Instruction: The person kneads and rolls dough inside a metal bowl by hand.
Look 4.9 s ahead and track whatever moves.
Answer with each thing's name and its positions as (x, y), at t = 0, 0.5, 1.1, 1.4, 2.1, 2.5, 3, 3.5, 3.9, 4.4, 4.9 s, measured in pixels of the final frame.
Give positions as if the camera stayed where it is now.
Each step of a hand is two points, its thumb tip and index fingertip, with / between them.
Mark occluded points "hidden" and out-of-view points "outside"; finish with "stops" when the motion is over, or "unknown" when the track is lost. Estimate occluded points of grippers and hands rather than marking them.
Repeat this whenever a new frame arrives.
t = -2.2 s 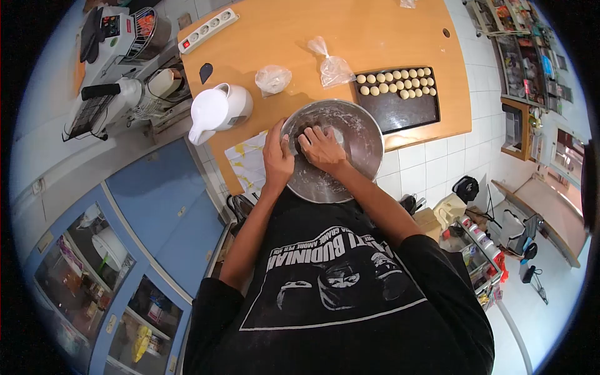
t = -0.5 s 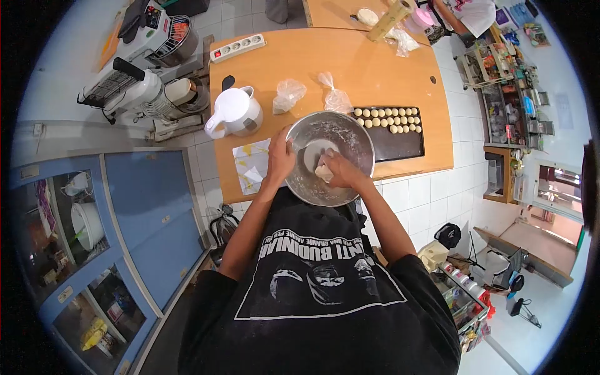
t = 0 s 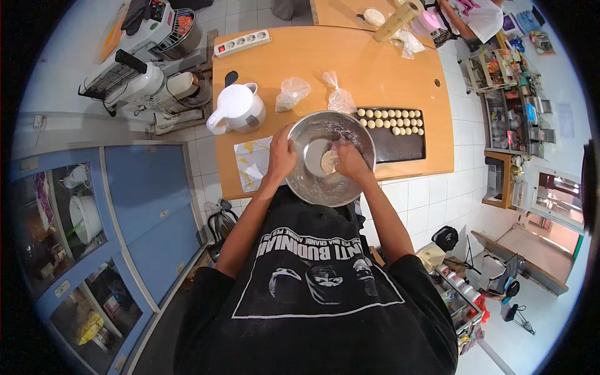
right hand: (338, 163)/(335, 149) (336, 162)/(334, 150) (317, 153)/(321, 148) (315, 158)/(315, 146) (308, 157)/(310, 147) (306, 156)/(307, 146) (328, 139)/(330, 141) (332, 174)/(325, 160) (334, 168)/(320, 153) (328, 159)/(329, 151) (315, 167)/(313, 157)

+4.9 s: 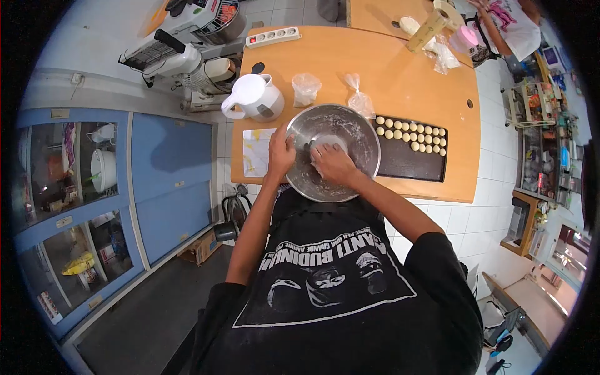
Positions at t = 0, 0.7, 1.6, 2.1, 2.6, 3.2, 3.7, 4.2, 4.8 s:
lump of pale dough: hidden hidden (330, 170) (332, 161) (335, 155) (338, 160) hidden hidden (335, 155)
right hand: (314, 165)/(315, 154) (311, 162)/(311, 150) (319, 150)/(319, 146) (334, 167)/(324, 150) (341, 155)/(334, 141) (330, 145)/(331, 142) (321, 155)/(321, 145) (319, 143)/(317, 133) (327, 128)/(328, 121)

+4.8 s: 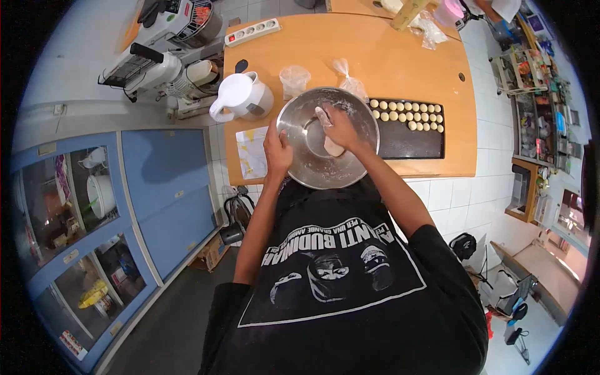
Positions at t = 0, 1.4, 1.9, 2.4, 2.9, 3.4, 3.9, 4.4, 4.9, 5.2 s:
left hand: (282, 134)/(279, 117) (284, 131)/(280, 116) (287, 129)/(287, 113) (289, 127)/(289, 111) (281, 137)/(273, 120) (283, 140)/(277, 123) stops
right hand: (322, 119)/(322, 111) (308, 151)/(315, 145) (312, 142)/(318, 142) (309, 138)/(319, 134) (331, 131)/(335, 128) (330, 155)/(326, 139) (314, 148)/(315, 127) (306, 140)/(309, 126) (302, 145)/(309, 128) (307, 134)/(310, 126)

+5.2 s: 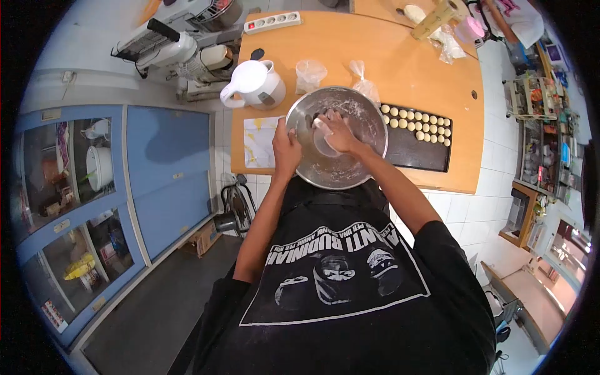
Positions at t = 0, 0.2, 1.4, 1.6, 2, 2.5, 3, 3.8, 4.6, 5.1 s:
lump of pale dough: hidden (344, 144) hidden hidden hidden (330, 146) (334, 150) hidden (335, 140) (336, 141)
right hand: (316, 130)/(320, 123) (332, 127)/(330, 129) (313, 145)/(313, 134) (312, 144)/(311, 131) (312, 136)/(315, 124) (327, 146)/(326, 131) (335, 149)/(335, 132) (318, 134)/(321, 124) (329, 134)/(327, 127) (340, 150)/(329, 125)

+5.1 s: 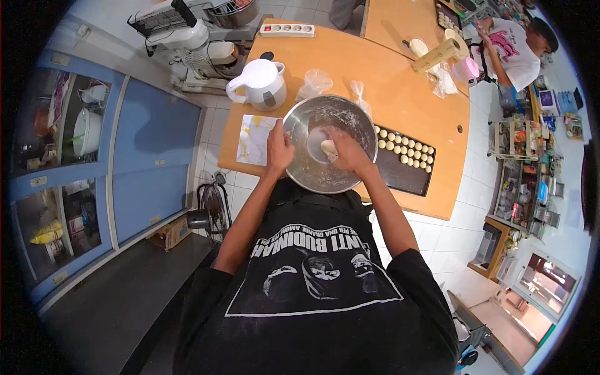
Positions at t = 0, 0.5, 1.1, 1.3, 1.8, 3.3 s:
right hand: (331, 158)/(326, 133) (316, 147)/(315, 130) (308, 133)/(313, 125) (307, 130)/(313, 124) (327, 155)/(328, 136) (304, 134)/(309, 126)

